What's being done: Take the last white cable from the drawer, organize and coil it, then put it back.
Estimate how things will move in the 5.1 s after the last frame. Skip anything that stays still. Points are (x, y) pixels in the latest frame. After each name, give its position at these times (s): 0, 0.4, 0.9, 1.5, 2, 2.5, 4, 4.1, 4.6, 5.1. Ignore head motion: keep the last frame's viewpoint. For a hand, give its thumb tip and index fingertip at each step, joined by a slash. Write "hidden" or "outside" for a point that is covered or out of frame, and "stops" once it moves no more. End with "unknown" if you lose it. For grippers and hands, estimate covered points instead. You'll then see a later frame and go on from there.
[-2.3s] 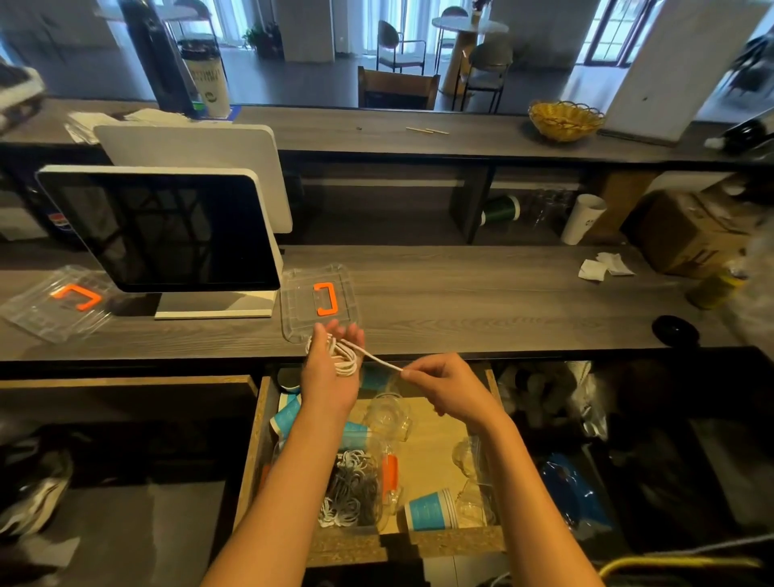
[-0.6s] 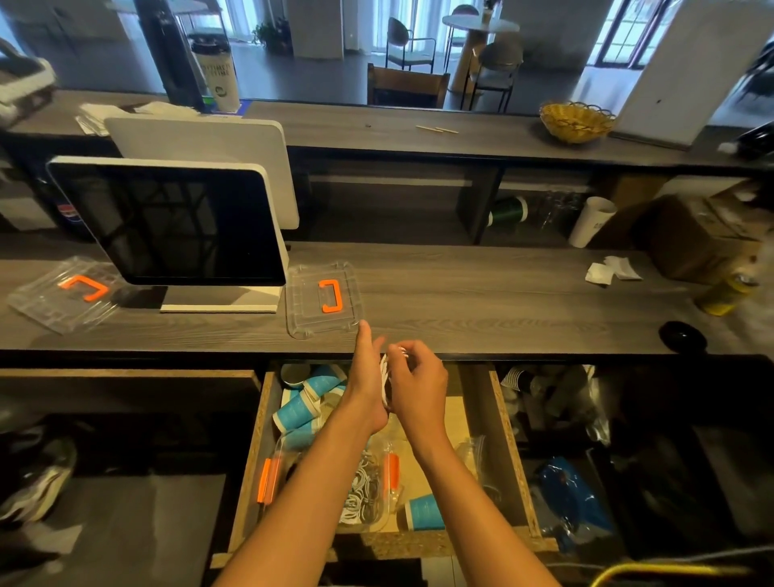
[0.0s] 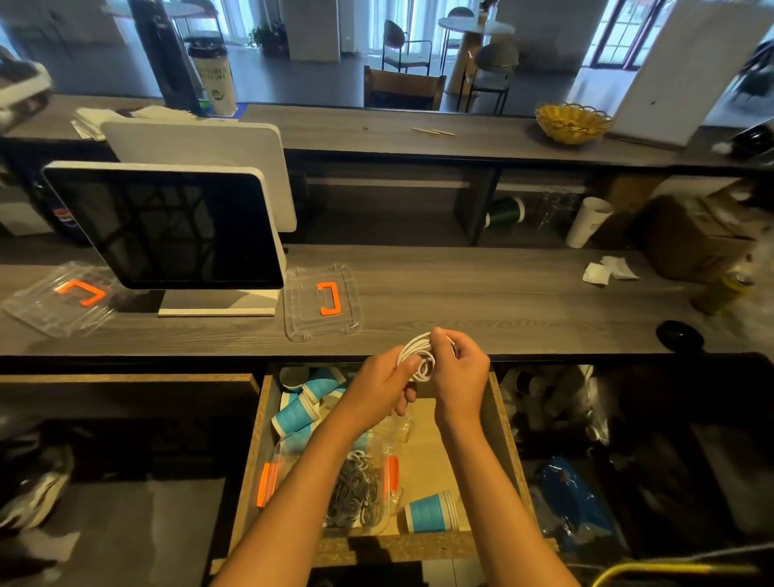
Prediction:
white cable: (420, 357) (415, 355) (404, 353) (378, 357) (413, 367) (387, 332) (369, 336) (369, 345) (387, 357) (390, 353)
left hand: (417, 354)/(422, 370) (422, 362)/(424, 372) (388, 339)/(400, 348) (371, 347)/(372, 359) (401, 349)/(402, 376) (367, 324)/(384, 335) (345, 333)/(362, 349) (349, 337)/(358, 359) (390, 350)/(385, 370) (387, 348)/(394, 350)
right hand: (438, 332)/(428, 334) (434, 331)/(424, 333) (411, 356)/(414, 372) (393, 365)/(381, 353) (416, 346)/(408, 357) (391, 351)/(386, 374) (367, 368)/(368, 390) (373, 364)/(375, 384) (405, 349)/(399, 354) (412, 343)/(408, 341)

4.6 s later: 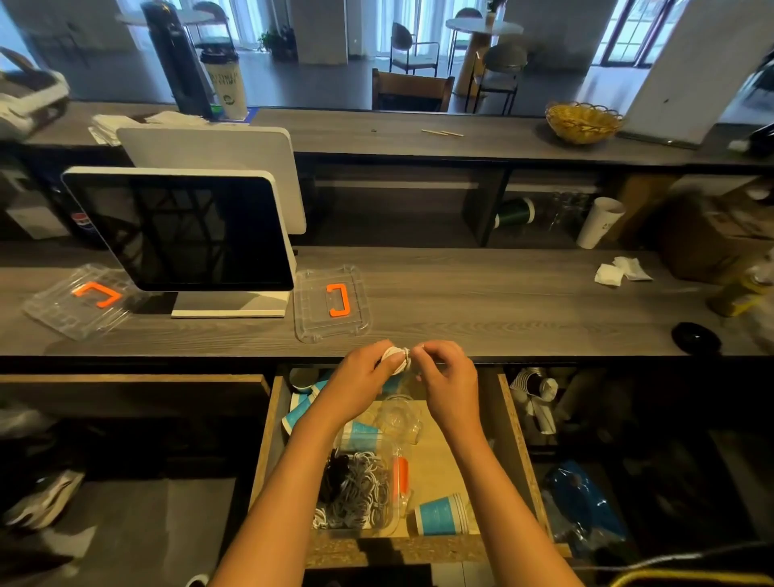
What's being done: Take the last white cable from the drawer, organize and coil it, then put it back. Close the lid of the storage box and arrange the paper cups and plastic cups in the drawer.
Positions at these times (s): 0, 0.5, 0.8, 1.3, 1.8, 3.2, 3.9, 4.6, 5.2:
clear box lid with orange handle: (331, 303) (331, 303) (331, 303) (331, 303) (331, 303) (331, 303) (331, 303) (336, 324) (364, 430)
left hand: (400, 352)/(395, 371) (397, 350)/(404, 351) (398, 354)/(404, 353) (401, 360)/(406, 356) (400, 370)/(407, 365) (329, 435)/(315, 422) (311, 371)/(289, 362) (321, 341)/(295, 332) (309, 423)/(299, 411)
right hand: (415, 350)/(409, 355) (423, 344)/(419, 342) (425, 346)/(416, 339) (423, 355)/(416, 351) (415, 363)/(422, 347) (390, 445)/(400, 440) (364, 365)/(376, 357) (365, 338)/(382, 320) (428, 406)/(436, 403)

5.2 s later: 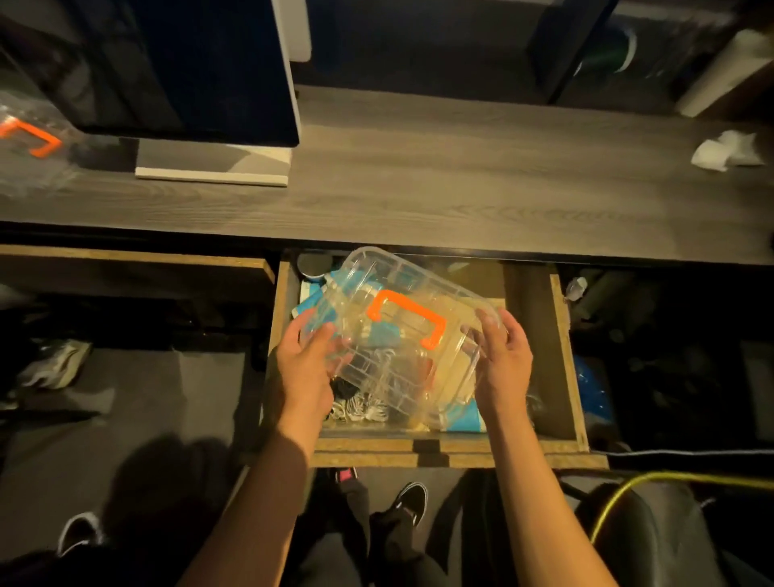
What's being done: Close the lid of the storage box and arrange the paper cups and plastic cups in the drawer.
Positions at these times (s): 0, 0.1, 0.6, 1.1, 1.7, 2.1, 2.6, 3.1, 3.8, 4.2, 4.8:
clear box lid with orange handle: (397, 336) (389, 341) (364, 381) (361, 383) (361, 383) (361, 383) (365, 383) (366, 382) (365, 382) (355, 381) (353, 385)
left hand: (329, 325)/(315, 309) (326, 344)/(310, 335) (325, 374)/(299, 369) (334, 393)/(286, 373) (337, 394)/(288, 379) (329, 391)/(291, 388) (330, 400)/(286, 388) (332, 389)/(307, 379) (332, 389)/(292, 366) (327, 401)/(286, 367) (450, 372)/(446, 351)
right hand: (483, 316)/(489, 311) (463, 335)/(476, 325) (407, 386)/(426, 365) (390, 397)/(432, 367) (390, 398)/(434, 374) (389, 395)/(436, 369) (392, 395)/(432, 371) (398, 397)/(428, 371) (396, 392)/(428, 369) (390, 385)/(415, 371) (493, 378)/(504, 369)

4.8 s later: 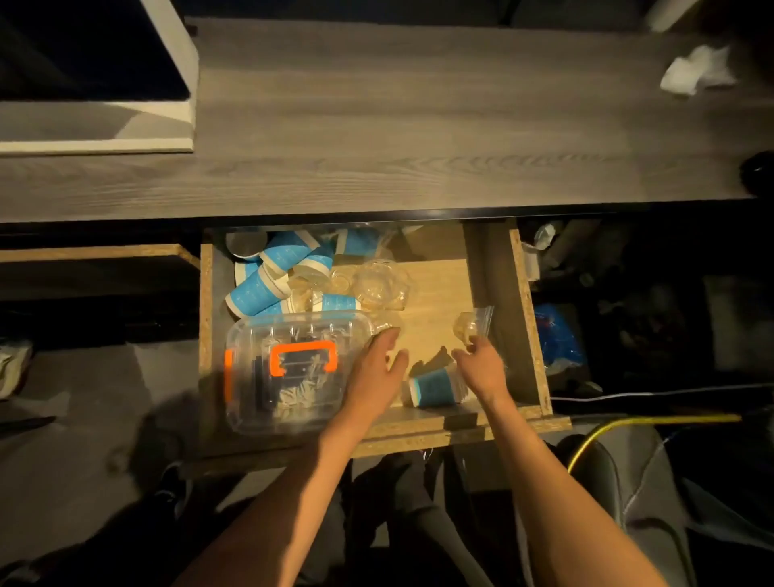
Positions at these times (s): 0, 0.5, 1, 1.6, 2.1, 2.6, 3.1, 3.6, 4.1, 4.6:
stack of blue paper cups: (437, 387) (441, 363) (395, 337) (243, 332) (238, 324) (255, 324) (244, 299) (275, 308) (362, 313) (460, 279)
blue paper cup: (256, 293) (256, 293) (256, 293) (258, 289) (281, 280) (276, 304) hidden hidden hidden hidden
blue paper cup: (288, 249) (288, 249) (288, 249) (288, 249) (288, 249) (288, 249) (283, 253) (311, 276) (371, 291) hidden
left hand: (404, 351)/(399, 327) (432, 357)/(424, 346) (411, 347)/(389, 299) (254, 334)/(225, 305) (256, 330)/(229, 286) (272, 323)/(255, 284) (258, 297)/(236, 265) (298, 322)/(271, 278) (385, 329)/(365, 277) (443, 271)/(442, 253)
right hand: (453, 349)/(465, 337) (453, 350)/(452, 332) (410, 304)/(400, 303) (274, 280)/(283, 268) (295, 263)/(276, 260) (294, 276)/(285, 284) (281, 257)/(304, 256) (329, 276)/(318, 273) (384, 290)/(372, 278) (464, 282)/(472, 266)

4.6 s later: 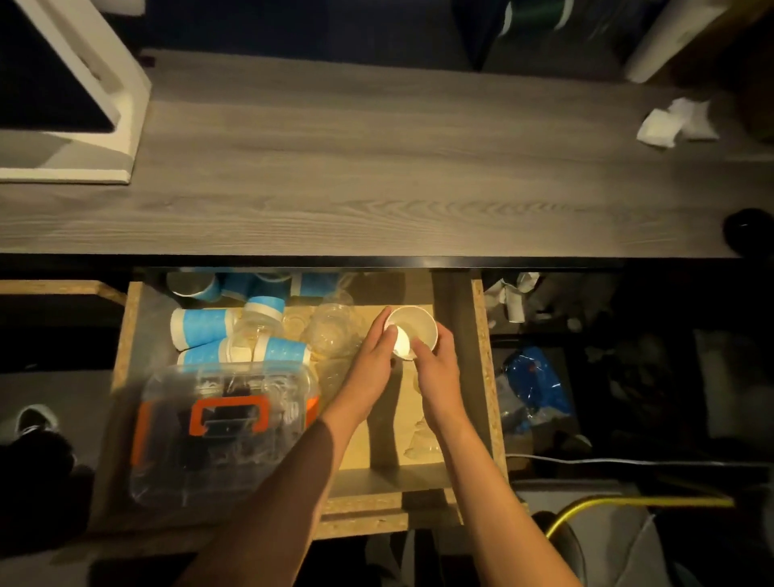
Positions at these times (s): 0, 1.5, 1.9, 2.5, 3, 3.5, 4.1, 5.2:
stack of blue paper cups: (409, 335) (445, 321) stops
clear plastic cup: hidden hidden (337, 386) (394, 396) (348, 380) (264, 351) (276, 346) (300, 340)
clear plastic cup: (331, 328) (331, 328) (331, 328) (331, 328) (331, 328) (334, 327) (351, 327) (375, 335)
left hand: (389, 325)/(392, 304) (360, 381)/(348, 361) (351, 387)/(333, 370) (376, 381)/(372, 360) (325, 354)/(343, 341) (239, 330)/(257, 332) (252, 324)/(265, 317) (287, 318)/(295, 306)
right hand: (413, 338)/(424, 320) (384, 382)/(377, 387) (359, 368)/(343, 385) (400, 366)/(391, 374) (382, 338)/(359, 356) (344, 334)/(358, 327) (377, 324)/(377, 313) (390, 322)/(381, 318)

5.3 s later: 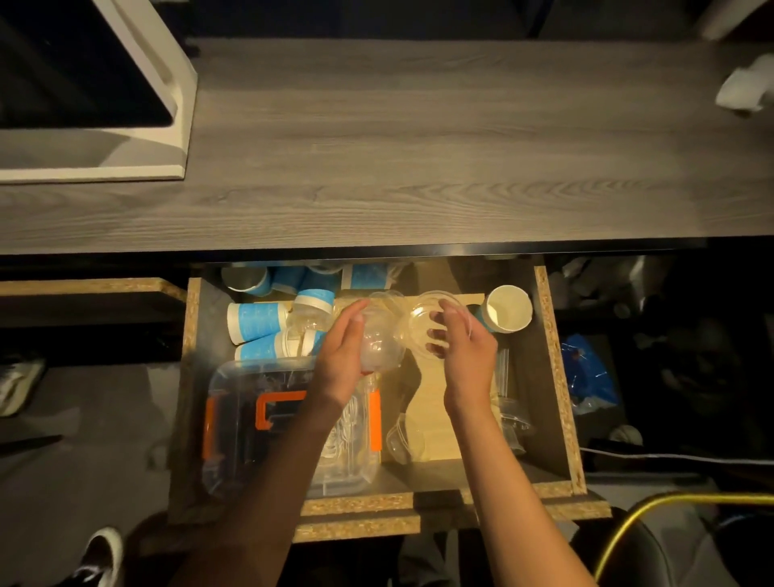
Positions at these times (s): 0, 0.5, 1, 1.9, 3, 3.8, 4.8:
clear plastic cup: (377, 338) (404, 383) (401, 399) (399, 385) (468, 404) (449, 393) (464, 409)
clear plastic cup: (433, 324) (414, 373) (401, 392) hidden hidden hidden hidden
clear plastic cup: (404, 439) (404, 439) (404, 439) (410, 370) (460, 396) hidden hidden
clear plastic cup: (490, 373) (490, 373) (490, 373) (490, 373) (490, 373) (475, 375) (458, 402)
left hand: (356, 313)/(372, 300) (396, 351)/(402, 341) (382, 366)/(398, 355) (377, 348)/(400, 348) (451, 371)/(467, 367) (434, 354)/(448, 359) (455, 385)/(466, 377)
right hand: (449, 307)/(438, 299) (420, 362)/(408, 342) (425, 364)/(403, 357) (433, 388)/(425, 381) (485, 377)/(471, 371) (464, 396)/(452, 394) (486, 375)/(458, 389)

